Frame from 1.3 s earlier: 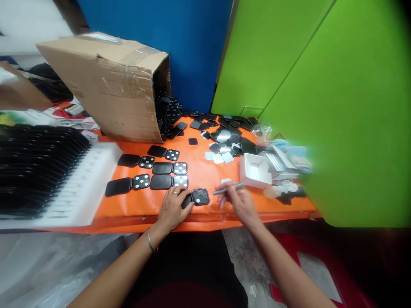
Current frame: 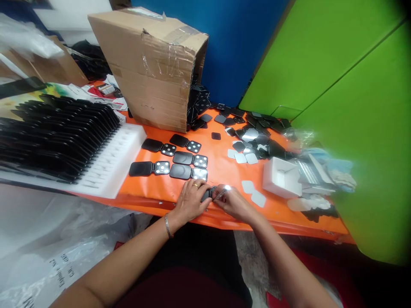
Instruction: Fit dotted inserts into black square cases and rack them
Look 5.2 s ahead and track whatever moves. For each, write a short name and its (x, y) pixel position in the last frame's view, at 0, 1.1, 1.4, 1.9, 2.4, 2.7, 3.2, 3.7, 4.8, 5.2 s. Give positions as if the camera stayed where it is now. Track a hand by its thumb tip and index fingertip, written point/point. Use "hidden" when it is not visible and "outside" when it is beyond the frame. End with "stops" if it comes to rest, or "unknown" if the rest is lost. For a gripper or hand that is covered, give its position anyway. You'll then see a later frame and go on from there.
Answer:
silver pen-shaped knife: (222, 192) (218, 188) (220, 188) (230, 192) (233, 190) (233, 191) (229, 187) (230, 186) (229, 182) (228, 181)
left hand: (210, 198)/(213, 188) (209, 195)/(211, 185) (209, 195)/(210, 186) (211, 197)/(217, 197) (211, 197)/(216, 197) (207, 197)/(221, 194) stops
right hand: (217, 199)/(215, 200) (214, 193)/(212, 194) (215, 196)/(213, 196) (221, 206)/(218, 205) (225, 195)/(226, 196) (225, 195)/(225, 196) (224, 197)/(224, 195) (225, 198)/(224, 196) (222, 185)/(222, 187) (221, 186)/(222, 188)

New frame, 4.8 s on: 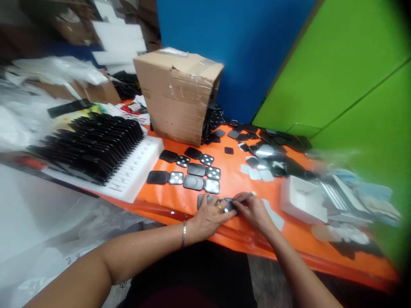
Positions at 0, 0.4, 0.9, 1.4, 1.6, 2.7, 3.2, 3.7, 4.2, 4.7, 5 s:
silver pen-shaped knife: (243, 198) (242, 197) (240, 197) (240, 197) (237, 196) (249, 203) (245, 207) (243, 210) stops
left hand: (223, 216)/(238, 211) (223, 215)/(236, 211) (225, 215)/(235, 209) (231, 216)/(232, 203) (231, 214)/(232, 205) (223, 211)/(228, 207) (222, 211)/(228, 208) (229, 224)/(235, 212) (229, 224)/(234, 214) (228, 224)/(234, 221) (228, 223)/(234, 221)
right hand: (235, 201)/(235, 203) (234, 201)/(235, 203) (234, 200)/(234, 202) (233, 199)/(235, 203) (233, 205)/(235, 208) (238, 211)/(238, 210) (237, 211)/(236, 214) (237, 214)/(236, 214) (237, 219)/(237, 218) (238, 222)/(238, 219) (240, 224)/(236, 221)

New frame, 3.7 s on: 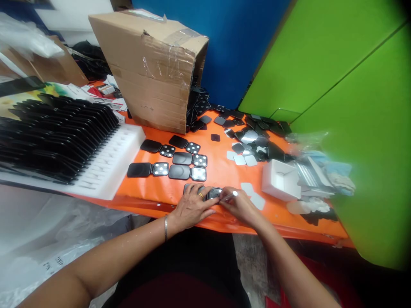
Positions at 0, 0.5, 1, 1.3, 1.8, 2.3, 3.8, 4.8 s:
silver pen-shaped knife: (228, 196) (230, 198) (231, 198) (229, 198) (226, 198) (251, 203) (222, 210) (262, 211)
left hand: (215, 211)/(221, 199) (215, 211)/(220, 201) (214, 211)/(220, 207) (214, 210)/(220, 207) (213, 210)/(219, 207) (213, 210)/(221, 207) (212, 210)/(220, 208) (201, 200)/(204, 200)
right hand: (222, 201)/(221, 201) (223, 205)/(223, 204) (223, 208)/(223, 206) (226, 209)/(222, 208) (222, 206)/(221, 206) (236, 214)/(236, 211) (227, 224)/(229, 226) (245, 208)/(246, 205)

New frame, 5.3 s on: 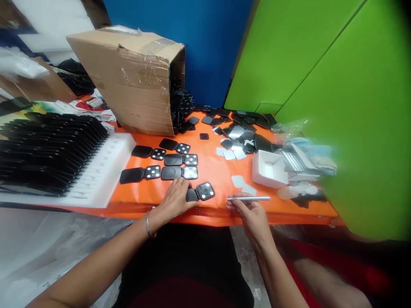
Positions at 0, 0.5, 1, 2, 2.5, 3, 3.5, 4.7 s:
black hinged case with dotted insert: (197, 193) (194, 200) (216, 193) (215, 192) (219, 193) (208, 199) (207, 198) (206, 192)
silver pen-shaped knife: (249, 198) (260, 199) (263, 198) (277, 198) (257, 196) (250, 195) (249, 198) (221, 185)
left hand: (198, 202)/(193, 189) (198, 199)/(196, 188) (212, 201)/(213, 197) (207, 200)/(198, 198) (220, 193)/(217, 187) (203, 188)/(221, 189) (208, 188)/(222, 190) (206, 196)/(207, 186)
right hand: (234, 198)/(234, 196) (243, 197)/(245, 195) (246, 195)/(246, 195) (260, 192)/(261, 192) (243, 193)/(243, 193) (237, 192)/(236, 192) (237, 193)/(237, 193) (217, 188)/(216, 190)

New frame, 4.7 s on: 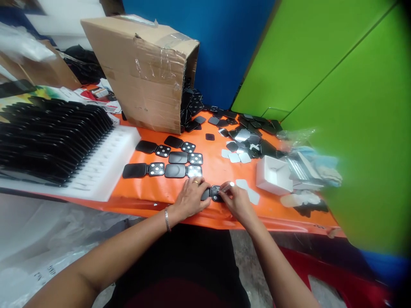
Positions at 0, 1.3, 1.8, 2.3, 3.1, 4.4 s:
silver pen-shaped knife: (226, 187) (237, 189) (221, 184) (223, 182) (240, 187) (258, 207)
white square liner: (241, 184) (241, 184) (241, 184) (241, 184) hidden (233, 162)
dark square film: hidden hidden hidden hidden (254, 182) (259, 189)
left hand: (210, 197)/(211, 187) (216, 200)/(214, 186) (215, 201)/(212, 187) (215, 198)/(212, 187) (214, 200)/(212, 187) (240, 154)/(241, 164)
right hand: (222, 190)/(221, 192) (225, 194)/(226, 192) (216, 184)/(216, 188) (215, 184)/(215, 186) (240, 183)/(243, 185) (251, 215)/(251, 217)

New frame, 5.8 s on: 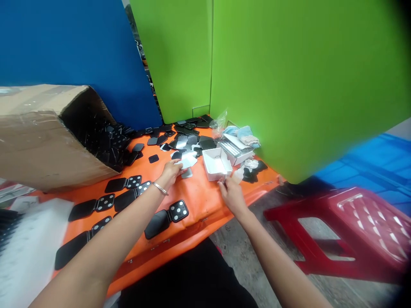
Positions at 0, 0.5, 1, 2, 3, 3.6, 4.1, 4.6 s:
silver pen-shaped knife: (227, 180) (222, 179) (194, 196) (201, 209) (220, 177) (218, 161) (215, 164) (215, 164)
left hand: (185, 164)/(183, 160) (184, 170)/(182, 162) (166, 222)/(163, 214) (182, 180)/(186, 179) (197, 174)/(197, 162) (213, 172)/(212, 173) (217, 172)/(217, 176) (159, 205)/(159, 203)
right hand: (220, 182)/(220, 185) (221, 186)/(224, 179) (197, 190)/(200, 186) (197, 207)/(196, 205) (219, 181)/(219, 184) (220, 167)/(222, 165) (241, 178)/(244, 175) (234, 175)/(238, 178)

